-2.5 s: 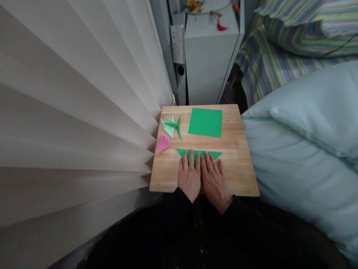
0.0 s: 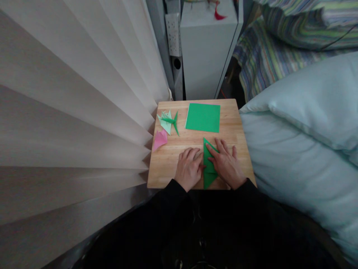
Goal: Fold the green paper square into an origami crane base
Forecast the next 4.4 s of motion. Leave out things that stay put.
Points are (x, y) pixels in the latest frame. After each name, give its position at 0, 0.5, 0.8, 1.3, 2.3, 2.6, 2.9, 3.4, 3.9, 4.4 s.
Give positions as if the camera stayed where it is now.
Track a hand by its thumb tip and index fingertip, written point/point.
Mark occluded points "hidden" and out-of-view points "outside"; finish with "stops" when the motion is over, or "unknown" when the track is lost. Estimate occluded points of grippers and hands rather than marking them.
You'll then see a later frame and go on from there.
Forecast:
creased green origami paper: (210, 163) (211, 162) (210, 162) (210, 163) (210, 167) (207, 163) (202, 160) (201, 162) (199, 170) (198, 172)
left hand: (203, 165)/(205, 154) (205, 166)/(206, 151) (205, 166)/(205, 150) (202, 162)/(204, 148) (205, 165)/(206, 151) (202, 155)/(200, 142) (204, 151)/(204, 143) (204, 151)/(208, 144) (206, 150)/(205, 152) (202, 148)/(204, 151)
right hand: (211, 157)/(206, 145) (214, 156)/(211, 154) (210, 157)/(206, 152) (210, 158)/(205, 148) (210, 157)/(212, 164) (206, 154)/(207, 161) (204, 148)/(208, 153) (208, 147)/(211, 154) (198, 158)/(204, 164) (196, 161)/(200, 166)

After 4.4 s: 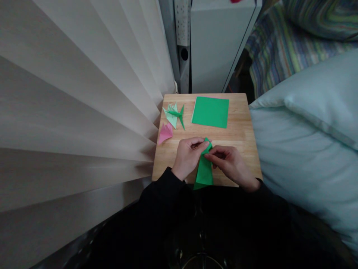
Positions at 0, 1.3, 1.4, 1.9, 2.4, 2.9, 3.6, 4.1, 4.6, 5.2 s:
creased green origami paper: (204, 167) (216, 163) (214, 162) (214, 160) (212, 157) (210, 155) (210, 155) (211, 157) (210, 157) (208, 158)
left hand: (210, 143)/(211, 145) (209, 159)/(208, 143) (207, 156)/(207, 140) (210, 165)/(208, 142) (206, 166)/(205, 139) (207, 168)/(206, 140) (208, 165)/(207, 140) (207, 155)/(208, 145) (207, 155)/(208, 141) (202, 154)/(210, 149)
right hand: (203, 155)/(207, 161) (217, 153)/(213, 150) (216, 153)/(212, 149) (217, 151)/(208, 147) (213, 156)/(206, 148) (211, 162)/(202, 145) (212, 161)/(203, 149) (216, 152)/(211, 149) (213, 154)/(210, 152) (220, 154)/(213, 148)

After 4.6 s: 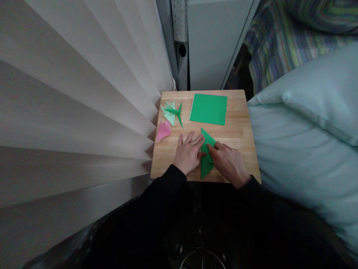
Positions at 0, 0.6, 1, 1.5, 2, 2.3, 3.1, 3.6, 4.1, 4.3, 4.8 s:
creased green origami paper: (208, 154) (206, 155) (206, 158) (206, 158) (206, 160) (207, 158) (209, 164) stops
left hand: (205, 152)/(206, 139) (200, 151)/(208, 146) (201, 154)/(209, 153) (202, 153)/(208, 154) (201, 154)/(209, 154) (204, 154)/(210, 152) (203, 146)/(204, 136) stops
right hand: (211, 151)/(209, 150) (218, 151)/(211, 146) (218, 153)/(208, 143) (214, 149)/(208, 137) (214, 145)/(209, 134) (215, 142)/(213, 128) (211, 146)/(206, 141) (212, 148)/(207, 142) (212, 154)/(210, 154) (214, 157)/(211, 159) (212, 163)/(214, 161)

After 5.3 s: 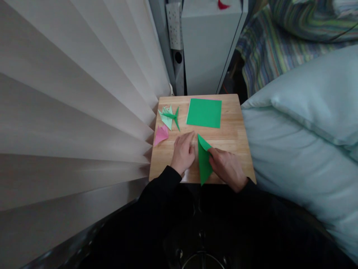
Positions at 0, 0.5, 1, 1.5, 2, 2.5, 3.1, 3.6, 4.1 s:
creased green origami paper: (205, 158) (208, 154) (205, 155) (204, 153) (203, 153) (207, 155) (202, 146) (204, 160) (200, 153)
left hand: (192, 145)/(196, 133) (201, 144)/(194, 126) (192, 152)/(186, 131) (191, 147)/(190, 142) (192, 145)/(193, 148) (196, 150)/(202, 137) (194, 141)/(195, 133) (199, 148)/(197, 135) (189, 138)/(187, 123)
right hand: (213, 157)/(209, 156) (212, 147)/(212, 147) (216, 138)/(215, 132) (192, 165)/(200, 146) (194, 161)/(197, 144) (201, 153)/(205, 138) (217, 136)/(220, 133) (212, 141)/(212, 137) (197, 156)/(201, 139)

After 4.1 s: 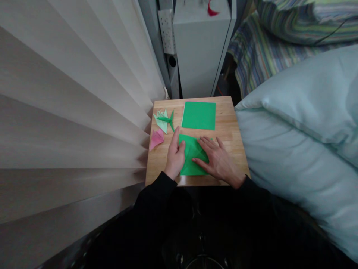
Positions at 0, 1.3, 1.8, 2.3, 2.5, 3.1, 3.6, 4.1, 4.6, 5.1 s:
creased green origami paper: (196, 155) (201, 147) (201, 147) (210, 150) (210, 150) (210, 155) (205, 159) stops
left hand: (185, 141)/(182, 126) (199, 162)/(198, 144) (191, 159)/(188, 141) (195, 161)/(196, 144) (194, 160)/(195, 144) (204, 165)/(205, 149) (206, 171)/(200, 153) (205, 165)/(198, 148) stops
right hand: (193, 158)/(196, 142) (201, 156)/(196, 150) (201, 153)/(199, 155) (211, 158)/(205, 147) (212, 151)/(209, 152) (207, 146)/(211, 149) (207, 153)/(210, 155) (207, 149)/(208, 153) stops

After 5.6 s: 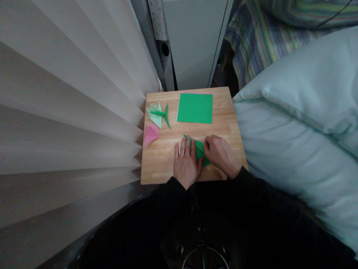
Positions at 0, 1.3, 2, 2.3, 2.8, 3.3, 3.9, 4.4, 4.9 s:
creased green origami paper: (201, 152) (195, 161) (193, 158) (189, 160) (187, 161) (187, 161) (191, 156) stops
left hand: (201, 157)/(195, 140) (194, 149)/(190, 134) (193, 152)/(198, 142) (192, 152)/(201, 146) (191, 153)/(201, 146) (191, 154)/(199, 144) (194, 152)/(198, 142) (200, 166)/(195, 144) (201, 165)/(197, 144)
right hand: (207, 142)/(206, 147) (199, 154)/(199, 162) (201, 150)/(205, 158) (205, 141)/(211, 146) (203, 138)/(208, 141) (203, 136)/(208, 140) (200, 147)/(200, 148) stops

